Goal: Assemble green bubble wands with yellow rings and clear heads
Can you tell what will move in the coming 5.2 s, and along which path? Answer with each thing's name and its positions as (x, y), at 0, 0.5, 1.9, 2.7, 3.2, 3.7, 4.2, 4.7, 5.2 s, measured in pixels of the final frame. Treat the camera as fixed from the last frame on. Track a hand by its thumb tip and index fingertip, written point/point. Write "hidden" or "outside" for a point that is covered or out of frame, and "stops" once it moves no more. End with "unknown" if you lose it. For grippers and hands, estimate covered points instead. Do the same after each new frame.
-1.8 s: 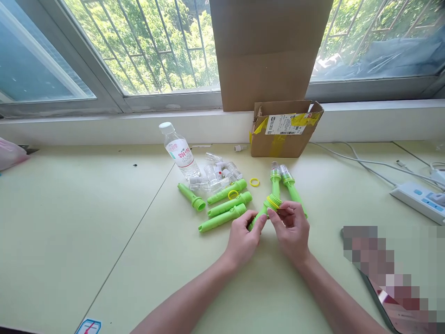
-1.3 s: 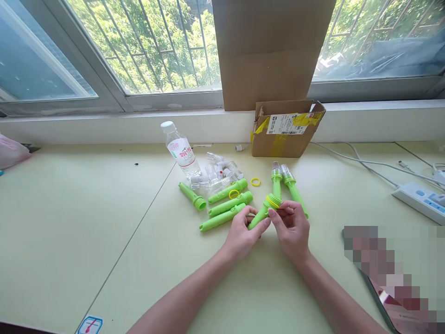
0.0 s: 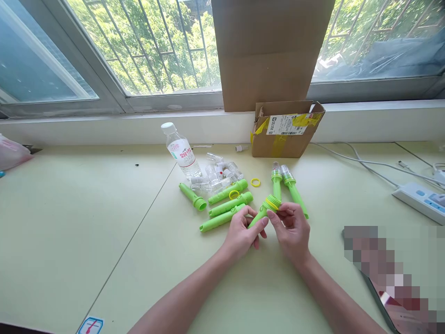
right hand: (269, 214)/(277, 212) (269, 214)/(278, 211) (268, 213)/(278, 210) (268, 213)/(276, 209) (267, 212)/(274, 209) (267, 212)/(274, 209) (267, 213)/(273, 209) (273, 209)/(274, 208) (281, 208)/(273, 209)

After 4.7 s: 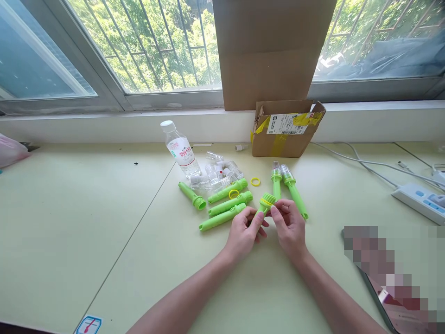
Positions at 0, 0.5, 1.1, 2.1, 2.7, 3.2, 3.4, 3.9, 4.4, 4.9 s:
green wand handle: (262, 210) (260, 211) (259, 212) (269, 206) (278, 202) (274, 202) stops
yellow ring: (266, 202) (266, 203) (264, 204) (266, 197) (278, 195) (272, 195) (271, 195) stops
small white light insert: hidden hidden hidden hidden hidden hidden hidden hidden (232, 164) (263, 173)
left hand: (266, 213)/(264, 222) (271, 217)/(259, 218) (268, 215)/(259, 219) (268, 226)/(272, 210) (268, 226)/(261, 240) (235, 183)/(234, 179) (226, 174)/(226, 172) (233, 176)/(234, 171) (235, 172)/(243, 170) (267, 172)/(266, 162)
right hand: (273, 208)/(274, 208) (281, 207)/(273, 209) (281, 208)/(272, 208) (265, 214)/(270, 193) (273, 210)/(270, 203) (269, 210)/(266, 203) (269, 209)/(265, 202) (268, 210)/(265, 204) (268, 210)/(265, 204) (267, 211)/(266, 197)

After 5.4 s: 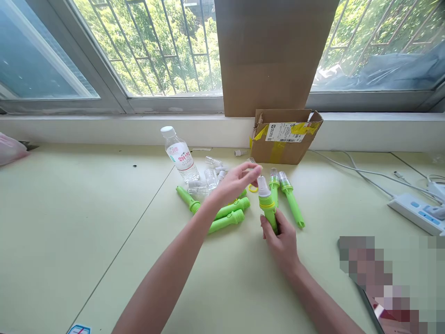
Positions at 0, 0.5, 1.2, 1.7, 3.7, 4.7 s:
green wand handle: (269, 212) (270, 211) (269, 213) (266, 217) (253, 229) (245, 214)
yellow ring: (267, 204) (269, 203) (266, 204) (261, 208) (257, 212) (251, 214)
small white light insert: (263, 186) (265, 184) (262, 185) (255, 194) (259, 192) (260, 216)
clear plastic head: (247, 168) (251, 165) (232, 163) (252, 190) (259, 190) (260, 215)
left hand: (260, 170)/(263, 171) (258, 175)/(258, 169) (236, 154)/(232, 159) (260, 183)/(245, 192) unknown
right hand: (263, 217)/(262, 214) (263, 216)/(264, 218) (262, 218)/(264, 223) (258, 223)/(260, 215) (255, 228)/(253, 227) (268, 215)/(261, 215)

